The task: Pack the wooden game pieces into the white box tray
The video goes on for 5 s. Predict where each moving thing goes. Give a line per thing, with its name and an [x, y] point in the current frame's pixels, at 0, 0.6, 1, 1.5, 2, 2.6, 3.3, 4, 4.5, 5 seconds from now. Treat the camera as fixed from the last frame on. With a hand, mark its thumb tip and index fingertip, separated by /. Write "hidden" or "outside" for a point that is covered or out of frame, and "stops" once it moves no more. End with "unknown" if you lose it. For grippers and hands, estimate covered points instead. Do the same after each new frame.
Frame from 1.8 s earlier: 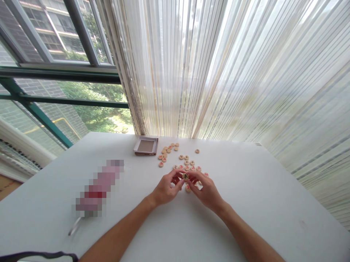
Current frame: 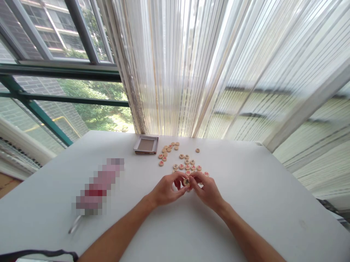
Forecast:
round wooden game piece with black character: [186, 182] [184, 179] [185, 187] [188, 197] stops
left hand: [187, 189]/[188, 179] [185, 184]/[184, 176] [186, 194]/[185, 186] [187, 203]/[188, 195] [187, 203]/[187, 193] [188, 202]/[187, 194] [188, 201]/[187, 194] [187, 201]/[187, 194] [187, 201]/[187, 194] [184, 181]/[183, 181]
right hand: [190, 179]/[188, 180] [204, 167]/[201, 166] [207, 164]/[205, 163] [209, 161]/[207, 161] stops

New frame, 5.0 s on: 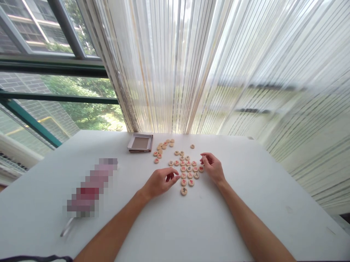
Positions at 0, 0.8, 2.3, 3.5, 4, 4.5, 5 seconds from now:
round wooden game piece with black character: hidden hidden [185, 169] [191, 162] [193, 161] [178, 174] [150, 159]
left hand: [179, 177]/[178, 177] [176, 144]/[177, 139] [180, 170]/[184, 166] [173, 169]/[172, 166] [170, 166]/[169, 164] [178, 176]/[178, 173] [150, 157]/[150, 158]
right hand: [203, 157]/[201, 156] [203, 155]/[200, 156] [187, 176]/[184, 169] [193, 168]/[190, 162] [195, 166]/[192, 160] [182, 179]/[178, 174] [188, 175]/[182, 169]

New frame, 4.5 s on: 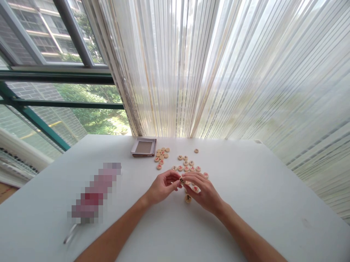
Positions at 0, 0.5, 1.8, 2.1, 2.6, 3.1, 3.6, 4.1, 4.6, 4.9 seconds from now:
round wooden game piece with black character: [182, 180] [153, 163] hidden hidden [154, 165] stops
round wooden game piece with black character: hidden hidden hidden [180, 161] [186, 180] [167, 167] [149, 161] hidden hidden hidden
left hand: [182, 182]/[182, 179] [154, 162]/[153, 162] [172, 155]/[173, 154] [181, 163]/[184, 159] [184, 182]/[185, 177] [167, 169]/[166, 165] [150, 161]/[151, 161] [169, 161]/[170, 161] [170, 158]/[173, 158] [172, 157]/[174, 156]
right hand: [187, 186]/[182, 180] [192, 181]/[187, 175] [197, 175]/[193, 172] [196, 176]/[191, 172] [188, 185]/[185, 179] [189, 184]/[185, 180] [191, 182]/[186, 178] [193, 179]/[188, 177] stops

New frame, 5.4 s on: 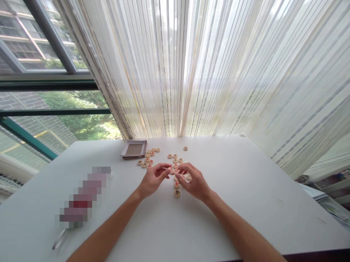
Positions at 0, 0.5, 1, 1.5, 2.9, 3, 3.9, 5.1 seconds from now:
round wooden game piece with red character: [172, 171] [171, 176] [170, 176] [172, 176] [172, 180] [172, 179] stops
left hand: [170, 170]/[172, 166] [170, 179]/[171, 173] [168, 176]/[171, 173] [171, 178]/[172, 175] [173, 186]/[174, 177] [172, 185]/[174, 177] [169, 177]/[170, 175] [169, 178]/[171, 175]
right hand: [178, 176]/[177, 171] [174, 180]/[170, 175] [174, 180]/[171, 177] [172, 182]/[171, 178] [173, 178]/[174, 179] [173, 177]/[174, 179] [173, 180]/[171, 175] [173, 181]/[170, 178]

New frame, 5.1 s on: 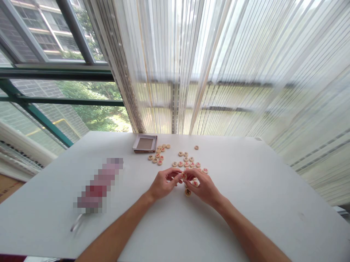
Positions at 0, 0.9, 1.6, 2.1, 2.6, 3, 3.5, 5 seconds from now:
round wooden game piece with red character: [183, 175] [185, 179] [184, 176] [183, 174] [182, 177] [183, 178] [184, 175] [177, 170]
left hand: [182, 176]/[183, 173] [185, 184]/[185, 178] [184, 181]/[184, 173] [182, 176]/[183, 171] [183, 179]/[181, 174] [181, 174]/[180, 177] [184, 179]/[183, 172] [177, 173]/[178, 168]
right hand: [186, 180]/[183, 176] [184, 178]/[185, 178] [187, 175]/[184, 172] [186, 178]/[183, 173] [185, 180]/[182, 177] [184, 182]/[182, 178] [186, 178]/[183, 173] [197, 167]/[194, 165]

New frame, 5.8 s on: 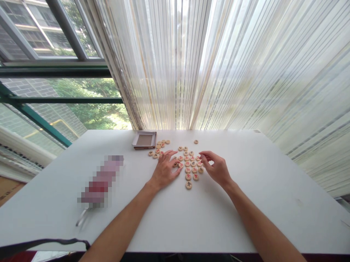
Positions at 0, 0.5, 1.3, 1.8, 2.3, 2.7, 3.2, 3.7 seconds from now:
round wooden game piece with red character: [180, 164] [181, 164] [180, 164] [181, 164] [180, 162] [179, 151] stops
left hand: [180, 167]/[181, 164] [180, 166]/[180, 163] [181, 166]/[180, 163] [181, 166]/[180, 164] [180, 164]/[180, 162] [181, 151]/[178, 151] [181, 151]/[178, 152] [180, 148]/[178, 150]
right hand: [202, 157]/[199, 155] [207, 152]/[205, 151] [210, 149]/[208, 150] stops

